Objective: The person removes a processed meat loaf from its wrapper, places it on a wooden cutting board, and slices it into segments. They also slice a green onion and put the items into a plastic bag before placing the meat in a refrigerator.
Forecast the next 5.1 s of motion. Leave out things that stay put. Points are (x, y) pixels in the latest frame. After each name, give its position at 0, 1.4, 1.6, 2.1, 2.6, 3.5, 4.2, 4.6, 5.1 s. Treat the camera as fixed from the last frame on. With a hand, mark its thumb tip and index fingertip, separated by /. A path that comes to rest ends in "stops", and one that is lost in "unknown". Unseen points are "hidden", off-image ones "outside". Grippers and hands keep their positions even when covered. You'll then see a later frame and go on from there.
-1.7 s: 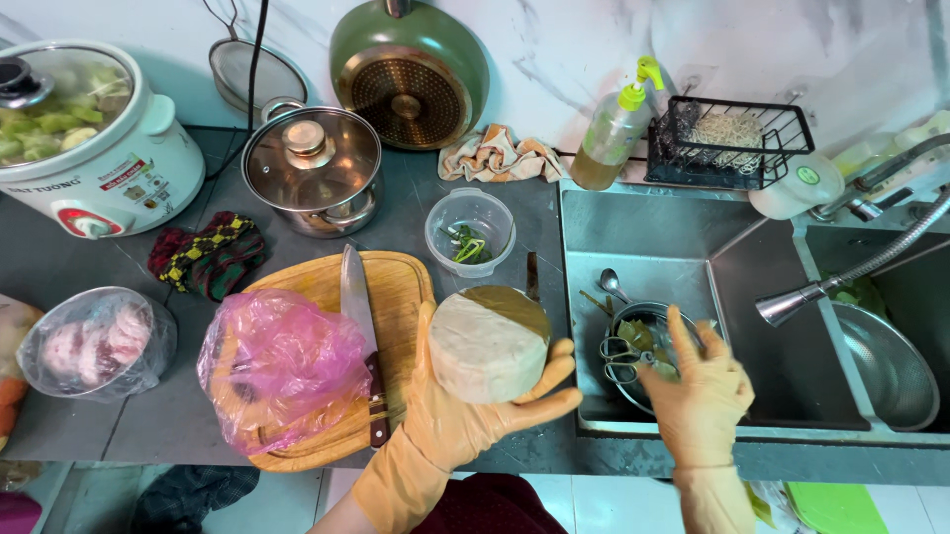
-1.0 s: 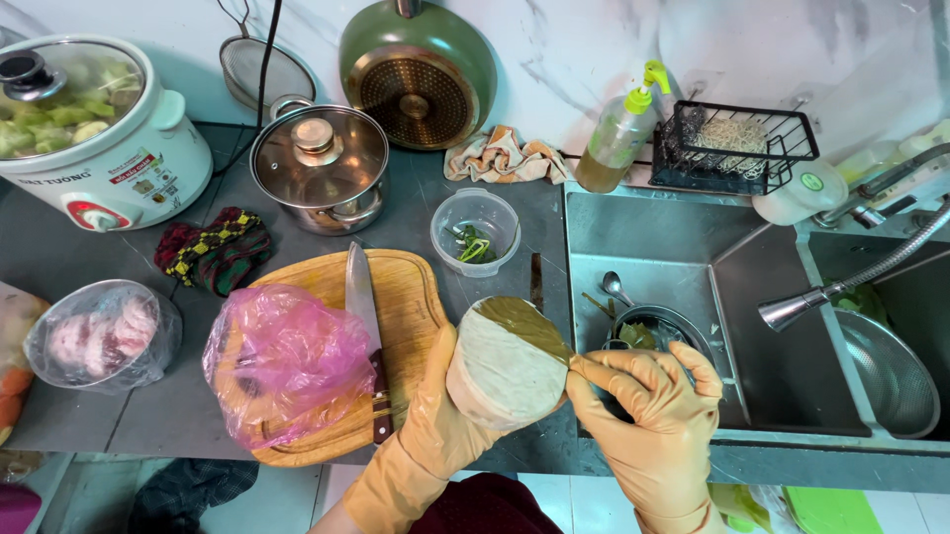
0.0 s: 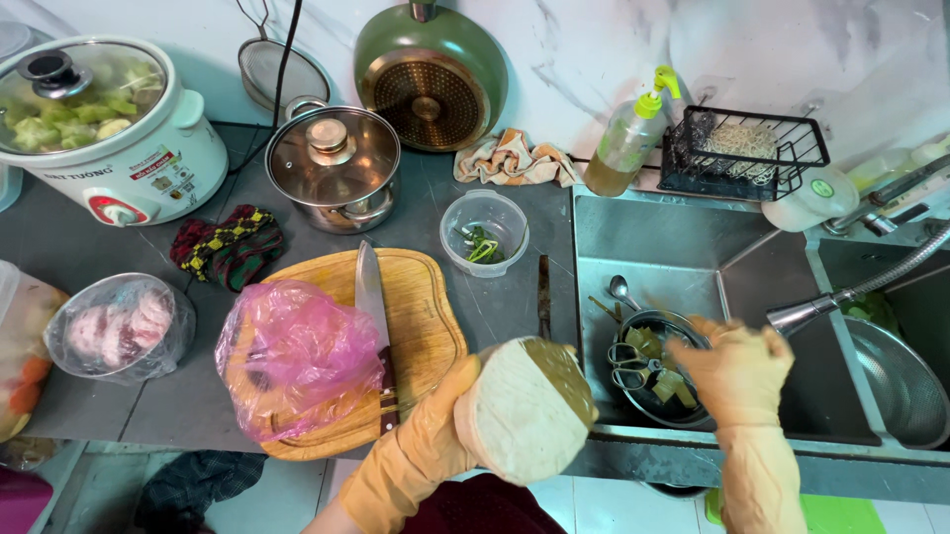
round pale meat loaf: (524, 411) (510, 386) (509, 381) (509, 385) (508, 382) (515, 389) (515, 412) (509, 392) (516, 398)
banana leaf wrapper: (564, 377) (552, 348) (550, 344) (549, 348) (547, 343) (553, 352) (558, 386) (550, 360) (557, 373)
left hand: (470, 367)/(551, 361) (456, 336)/(569, 353) (465, 341)/(552, 348) (467, 348)/(540, 346) (453, 346)/(541, 345) (461, 342)/(563, 349) (489, 349)/(568, 360) (484, 351)/(545, 361) (487, 345)/(550, 367)
right hand: (674, 351)/(703, 332) (591, 425)/(590, 411) (559, 431)/(591, 396) (587, 414)/(583, 403) (579, 419)/(585, 411) (610, 406)/(604, 407) (649, 360)/(672, 371) (592, 408)/(592, 387) (603, 379)/(588, 385)

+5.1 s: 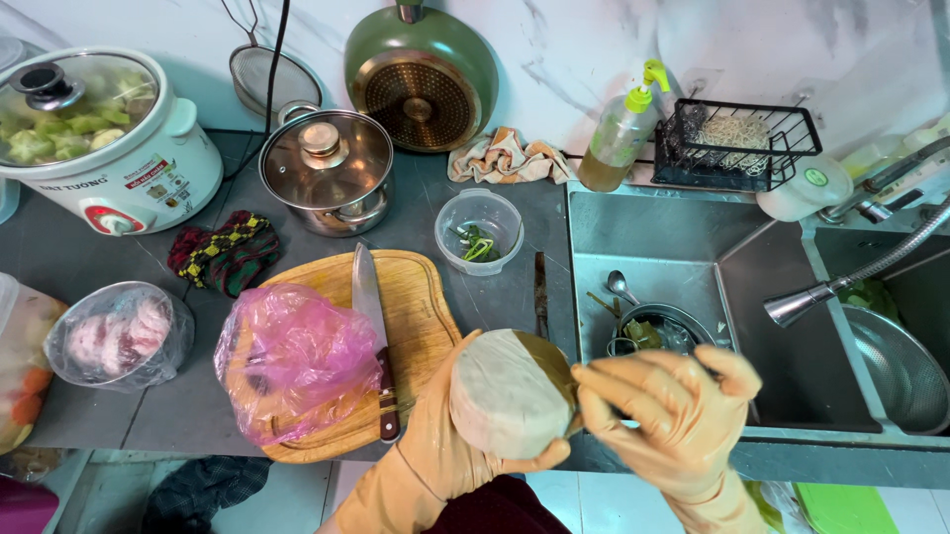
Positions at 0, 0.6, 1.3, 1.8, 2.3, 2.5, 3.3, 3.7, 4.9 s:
round pale meat loaf: (512, 393) (517, 424) (507, 427) (507, 429) (489, 381) (491, 377) (475, 367) (492, 375) (498, 385)
banana leaf wrapper: (552, 366) (556, 409) (551, 410) (551, 410) (594, 407) (578, 386) (533, 357) (546, 375) (558, 381)
left hand: (482, 341)/(546, 361) (494, 360)/(554, 356) (507, 374)/(550, 362) (511, 377)/(549, 357) (450, 331)/(513, 326) (451, 328)/(515, 327) (438, 324)/(511, 326) (448, 335)/(499, 315) (447, 339)/(515, 322)
right hand: (596, 371)/(581, 378) (699, 309)/(705, 313) (555, 396)/(561, 387) (556, 400)/(565, 408) (641, 414)/(647, 419) (646, 383)/(649, 376) (630, 382)/(645, 354) (553, 402)/(559, 378) (566, 404)/(563, 384)

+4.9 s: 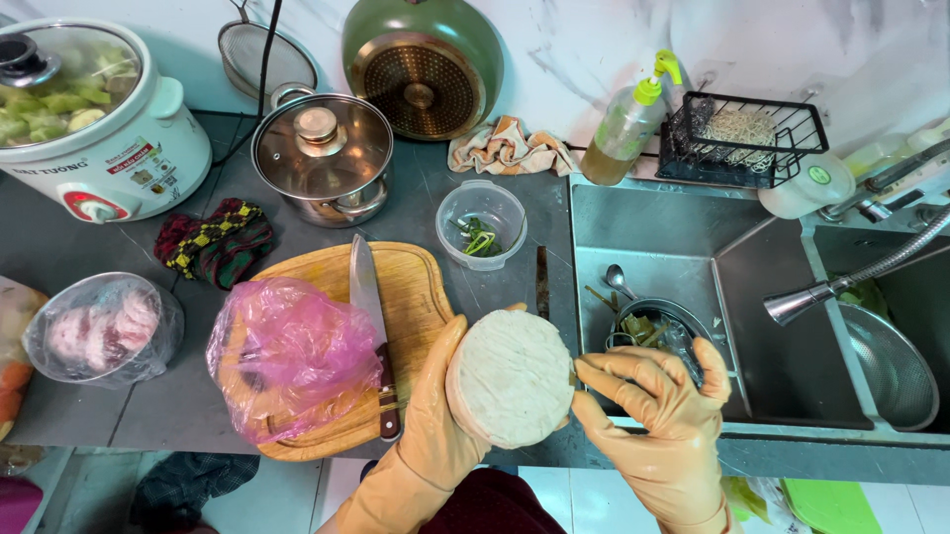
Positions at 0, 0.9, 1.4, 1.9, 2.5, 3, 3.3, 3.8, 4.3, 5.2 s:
round pale meat loaf: (511, 378) (514, 395) (502, 379) (508, 383) (516, 428) (503, 392) (510, 424) (516, 428) (503, 417) (13, 514)
pink plastic bag: (294, 359) (294, 359) (294, 359) (294, 359) (294, 359) (294, 359) (294, 359) (294, 359) (294, 359) (240, 358)
banana leaf wrapper: (573, 375) (593, 391) hidden hidden hidden hidden hidden hidden hidden hidden
left hand: (459, 332)/(528, 314) (473, 335)/(545, 327) (452, 325)/(547, 336) (466, 329)/(542, 336) (490, 353)/(566, 374) (476, 364)/(516, 310) (486, 416)/(515, 310) (494, 423)/(524, 317) (455, 375)/(523, 326) outside/(3, 457)
right hand: (580, 398)/(579, 379) (620, 375)/(613, 388) (630, 385)/(658, 338) (586, 402)/(584, 407) (704, 317)/(699, 345) (608, 377)/(598, 348) (610, 385)/(568, 373) (600, 393)/(595, 398) (687, 375)/(696, 348) (308, 415)/(286, 341)

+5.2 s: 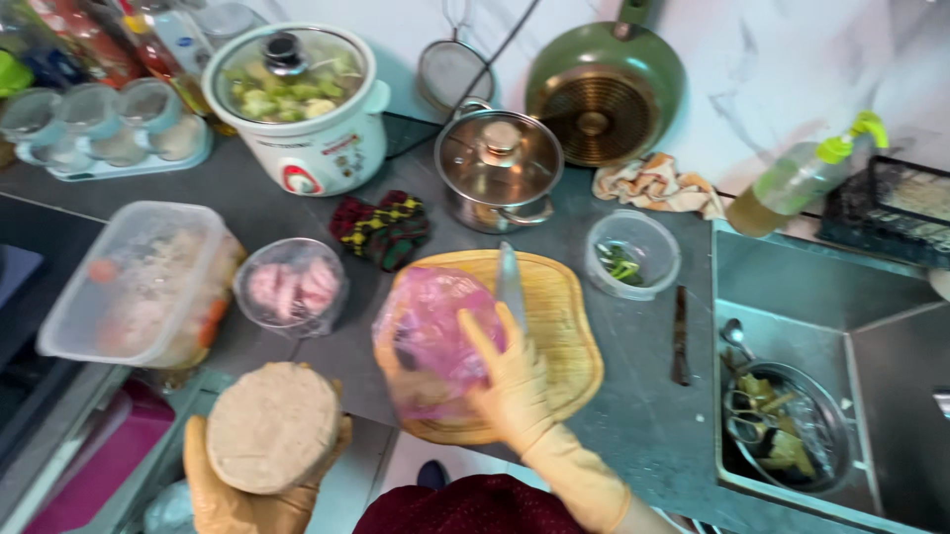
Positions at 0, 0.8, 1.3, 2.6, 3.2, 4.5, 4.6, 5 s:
round pale meat loaf: (273, 427) (399, 347) (420, 353) (466, 344) (463, 337) (476, 316) stops
pink plastic bag: (435, 335) (629, 350) (640, 357) stops
large knife with wooden handle: (511, 297) (511, 297) (514, 328) (574, 392) (526, 361) (492, 382) (494, 379) (492, 371)
left hand: (207, 417)/(268, 377) (404, 322)/(411, 312) (427, 357)/(434, 317) (455, 361)/(501, 355) (457, 332)/(440, 306) (463, 307)/(447, 280) stops
right hand: (473, 401)/(469, 329) (587, 411)/(614, 378) (514, 410)/(539, 369) (557, 474)/(556, 444) (527, 455)/(545, 426) (499, 455)/(531, 443) (500, 449)/(530, 442) (497, 436)/(525, 453)

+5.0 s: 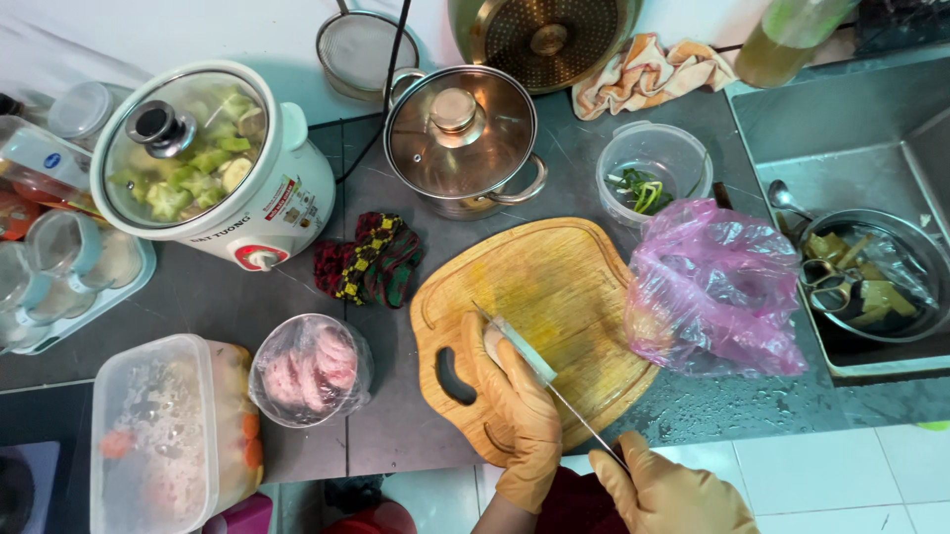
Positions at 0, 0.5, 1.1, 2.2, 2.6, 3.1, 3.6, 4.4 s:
round pale meat loaf: (518, 352) (510, 359) (502, 354) (493, 347) (486, 348) (486, 343) (492, 350) (487, 342)
large knife with wooden handle: (557, 393) (529, 379) (553, 393) (541, 376) (535, 374) (513, 348) (536, 374) (519, 354)
left hand: (499, 354)/(465, 326) (493, 358)/(457, 329) (485, 354)/(455, 324) (476, 342)/(453, 319) stops
right hand: (592, 463)/(627, 459) (575, 459)/(601, 436) (603, 476)/(641, 460) (587, 448)/(622, 445) (586, 445)/(624, 445) (566, 414)/(590, 400) (587, 436)/(619, 435) (570, 413)/(599, 414)

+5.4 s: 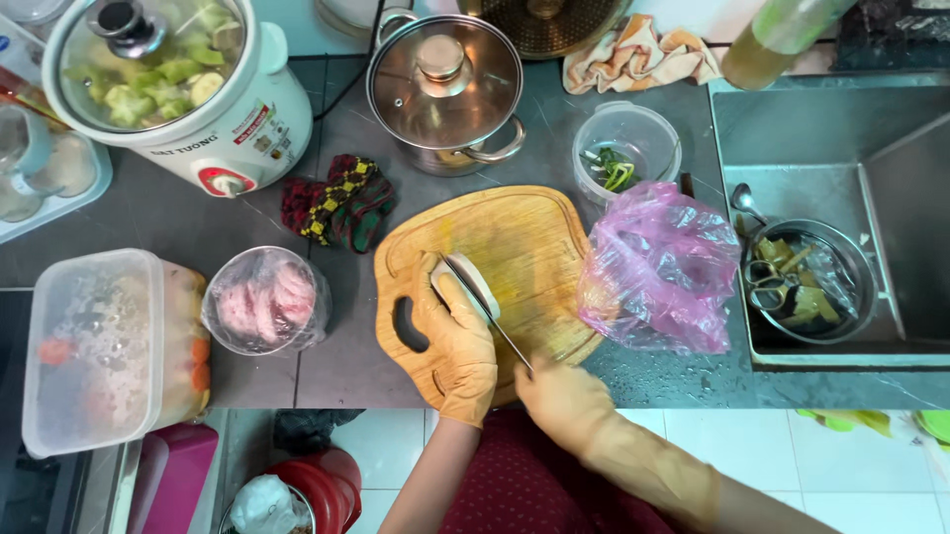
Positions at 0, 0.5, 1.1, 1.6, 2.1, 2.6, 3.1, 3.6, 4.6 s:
round pale meat loaf: (463, 289) (460, 296) (448, 318) (405, 348) (474, 345) (641, 335) (590, 339) (588, 340) (619, 332)
pink plastic bag: (661, 268) (661, 268) (661, 268) (661, 268) (655, 275) (604, 306) (613, 339) (624, 338) (685, 316)
large knife with wooden handle: (488, 317) (478, 306) (522, 361) (496, 304) (463, 296) stops
left hand: (436, 276)/(418, 255) (443, 291)/(420, 269) (431, 315)/(417, 289) (402, 362)/(395, 350) (464, 367)/(436, 322) (634, 350)/(620, 327) (587, 351)/(573, 325) (591, 349)/(577, 330) (598, 351)/(609, 336)
right hand: (525, 378)/(540, 385) (512, 355)/(520, 359) (584, 431)/(596, 437) (530, 384)/(531, 334) (742, 251)/(757, 220) (760, 277)/(709, 264) (644, 287)/(668, 305) (695, 360)/(679, 328) (790, 334)/(793, 334)

